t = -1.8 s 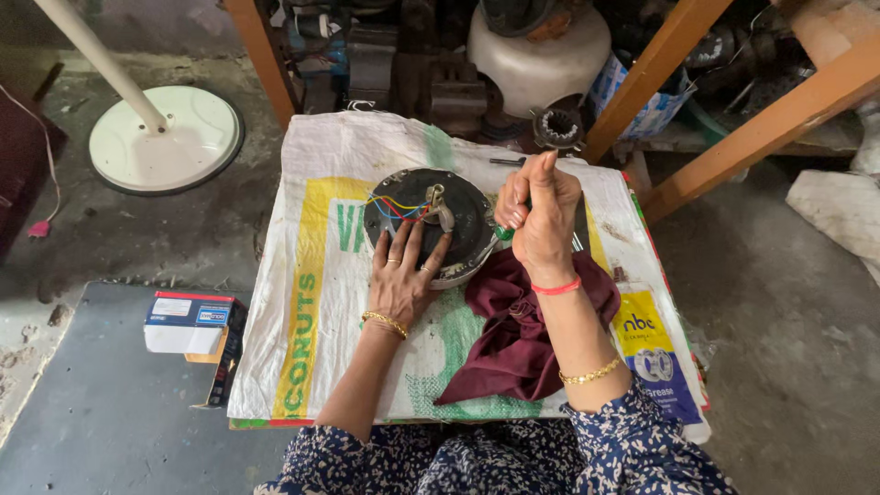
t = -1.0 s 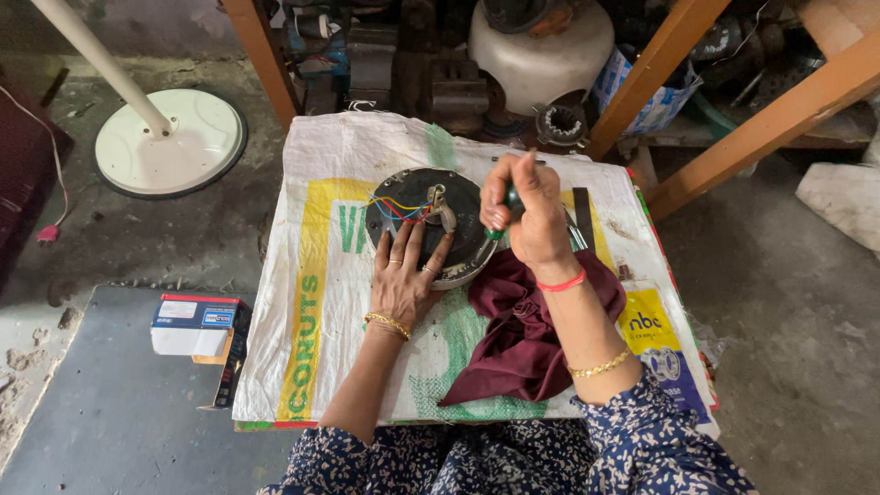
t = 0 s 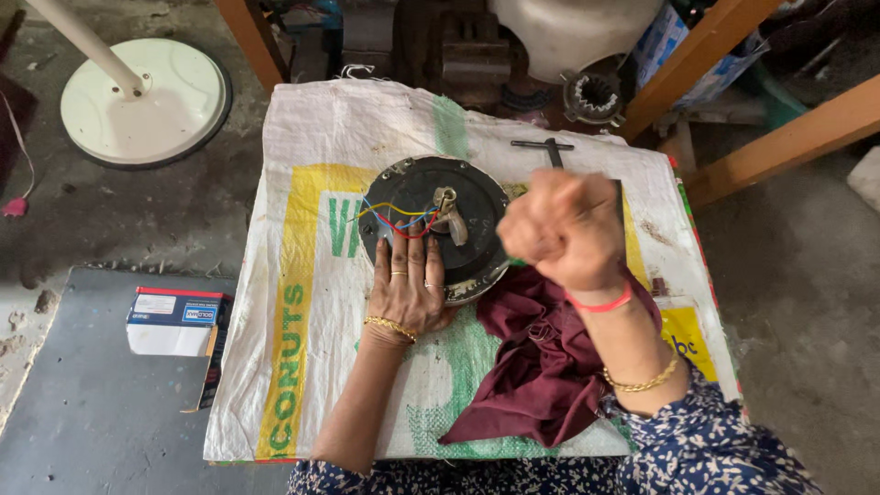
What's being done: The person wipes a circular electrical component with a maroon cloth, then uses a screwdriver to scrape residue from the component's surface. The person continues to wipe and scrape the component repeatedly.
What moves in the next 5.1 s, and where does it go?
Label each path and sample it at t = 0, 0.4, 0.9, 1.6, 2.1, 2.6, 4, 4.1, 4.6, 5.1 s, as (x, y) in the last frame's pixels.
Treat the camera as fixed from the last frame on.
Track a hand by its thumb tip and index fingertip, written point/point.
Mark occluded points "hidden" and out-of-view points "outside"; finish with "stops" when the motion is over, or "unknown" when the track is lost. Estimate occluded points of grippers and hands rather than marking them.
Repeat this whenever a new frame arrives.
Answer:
green-handled screwdriver: hidden hidden hidden (561, 262) (616, 270) (622, 248) (642, 276) stops
maroon cloth: (539, 357) (539, 357) (539, 357) (539, 357) (539, 357) (539, 357) (609, 381) (597, 343) (562, 340) (559, 358)
round black fan motor with wires: (436, 226) (435, 223) (435, 229) (451, 244) (441, 246) (441, 232) (443, 244) stops
left hand: (455, 294)/(425, 235) (452, 289)/(423, 233) (441, 278)/(424, 235) (451, 312)/(437, 245) (453, 306)/(424, 243) (458, 291)/(421, 225) (479, 314)/(545, 281) (507, 322)/(541, 288) (513, 312)/(562, 301) (540, 320)/(558, 305)
right hand: (580, 193)/(565, 233) (585, 197)/(559, 238) (592, 198)/(558, 239) (646, 167)/(617, 209) (663, 244)/(657, 264) (615, 261)/(628, 251) (644, 371)/(618, 360) (523, 377)/(508, 336) (550, 277)/(555, 275) (563, 287)/(562, 300)

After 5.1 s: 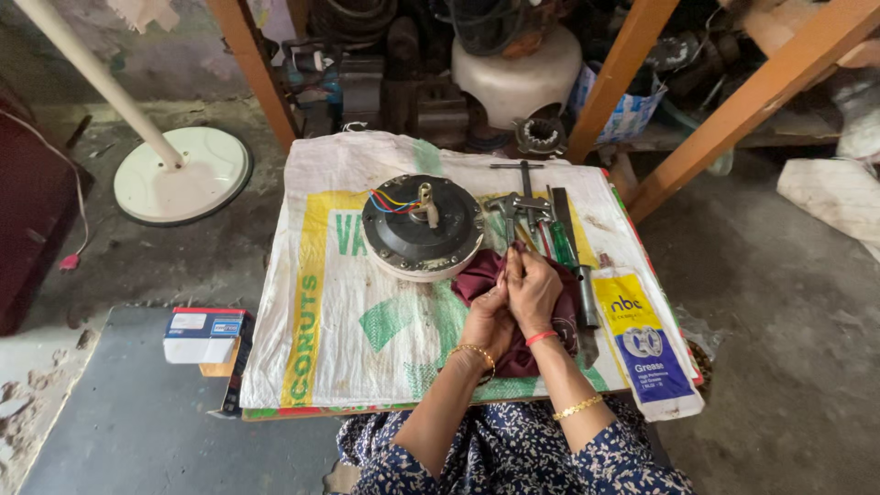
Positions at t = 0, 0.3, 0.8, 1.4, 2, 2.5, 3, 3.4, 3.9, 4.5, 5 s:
green-handled screwdriver: (555, 228) (555, 228) (555, 228) (555, 228) (555, 228) (555, 228) (550, 224) (563, 223) (498, 277) stops
maroon cloth: (517, 305) (519, 308) (519, 304) (516, 302) (513, 302) (512, 311) (483, 302) stops
left hand: (502, 282)/(515, 272) (504, 283)/(515, 272) (505, 283)/(519, 269) (500, 283)/(514, 271) (499, 283)/(516, 271) (362, 235)/(343, 224) (369, 235)/(352, 226) stops
right hand: (511, 249)/(515, 264) (515, 248)/(516, 268) (516, 248)/(516, 268) (511, 247)/(517, 261) (508, 251)/(515, 270) (495, 251)/(512, 252) (546, 236)/(568, 224) (564, 236)/(571, 225) (508, 292)/(512, 279) (497, 297)/(503, 284) (495, 288)/(501, 278)

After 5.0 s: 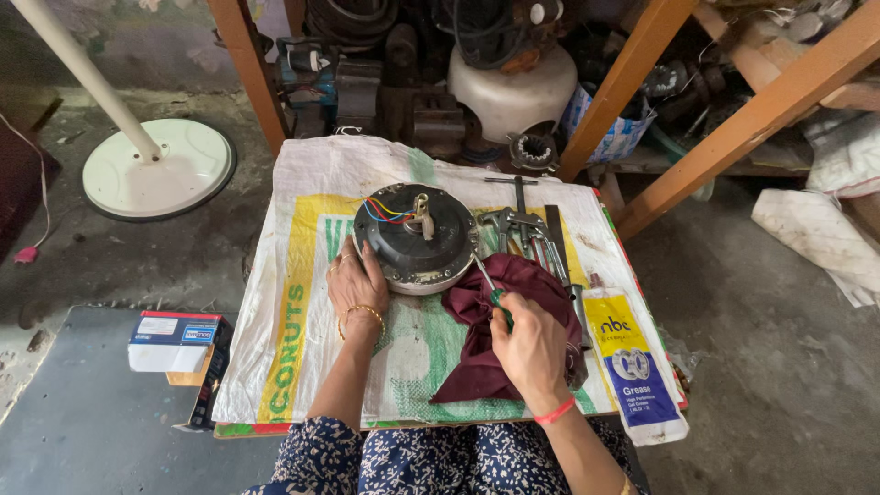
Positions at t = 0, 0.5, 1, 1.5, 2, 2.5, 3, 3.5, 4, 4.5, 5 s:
green-handled screwdriver: (496, 296) (492, 286) (500, 287) (506, 273) (498, 264) (495, 270) (472, 292) (449, 275) (448, 276) (440, 299) (423, 295)
right hand: (497, 310)/(503, 300) (492, 301)/(498, 292) (505, 301)/(509, 300) (508, 282)/(515, 275) (498, 273)/(505, 266) (494, 278)/(502, 274) (479, 302)/(484, 287) (455, 286)/(461, 279) (452, 292)/(458, 282) (448, 313)/(451, 303) (430, 309)/(433, 295)

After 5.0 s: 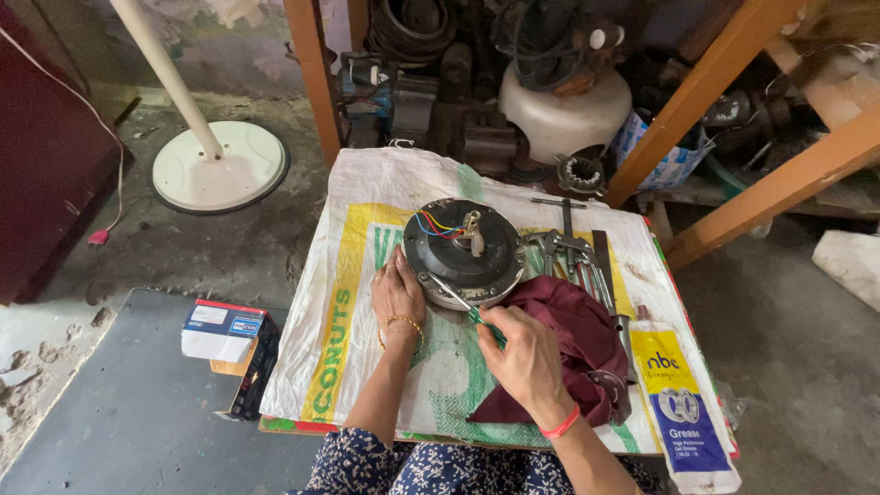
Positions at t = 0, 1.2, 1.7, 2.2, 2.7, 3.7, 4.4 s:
green-handled screwdriver: (474, 313) (448, 293) (439, 274) (433, 273) (453, 281) (431, 276) (435, 292)
right hand: (480, 328)/(483, 314) (454, 303)/(459, 295) (438, 290)/(446, 285) (440, 291)/(448, 292) (456, 293)/(460, 278) (434, 299)/(437, 294) (439, 305)/(447, 305)

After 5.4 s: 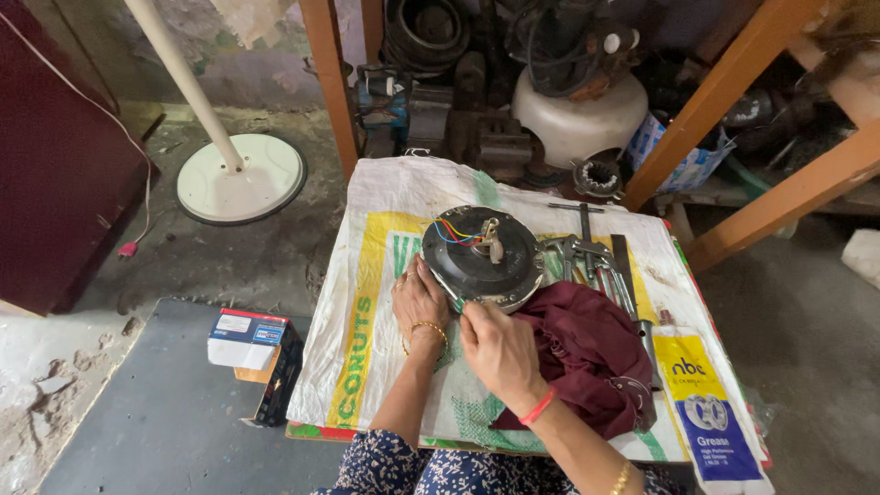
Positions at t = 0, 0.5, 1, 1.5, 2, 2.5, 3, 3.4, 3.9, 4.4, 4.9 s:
green-handled screwdriver: (459, 304) (472, 316) (473, 313) (470, 304) (466, 293) (461, 289) (456, 287) (473, 304) (470, 304) (464, 306) (463, 315)
right hand: (463, 319)/(471, 320) (477, 332)/(484, 329) (479, 328)/(489, 328) (475, 319)/(484, 318) (473, 304)/(482, 301) (467, 302)/(476, 302) (464, 305)/(470, 303) (479, 322)/(488, 320) (475, 323)/(484, 325) (469, 330)/(476, 327) (467, 337)/(475, 338)

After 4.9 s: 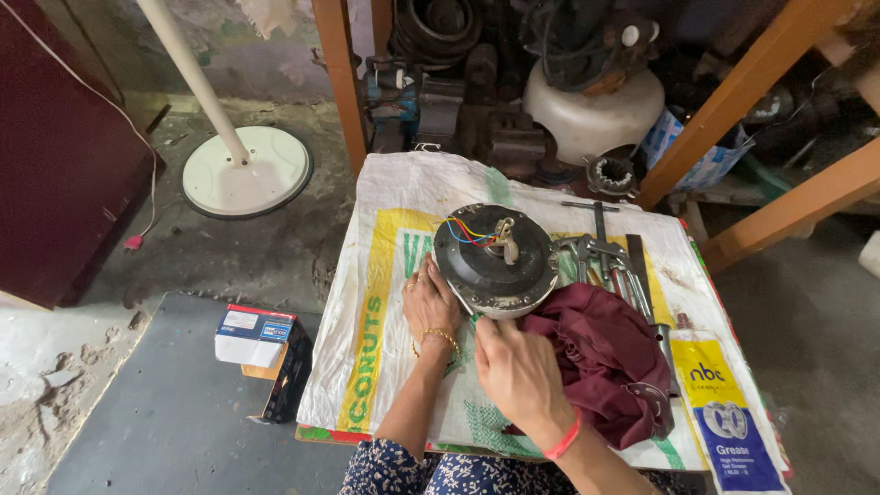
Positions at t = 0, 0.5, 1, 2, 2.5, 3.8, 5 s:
green-handled screwdriver: (474, 316) (484, 314) (482, 305) (467, 289) (581, 298) (646, 359) (507, 309)
left hand: (431, 266)/(427, 254) (432, 266)/(428, 254) (431, 266)/(427, 254) (431, 266)/(427, 254) (433, 266)/(430, 255) (478, 310)/(430, 245) (426, 257)/(428, 250)
right hand: (478, 338)/(487, 340) (488, 332)/(497, 331) (487, 320)/(495, 319) (474, 306)/(482, 308) (579, 317)/(599, 295) (667, 382)/(672, 374) (513, 321)/(517, 308)

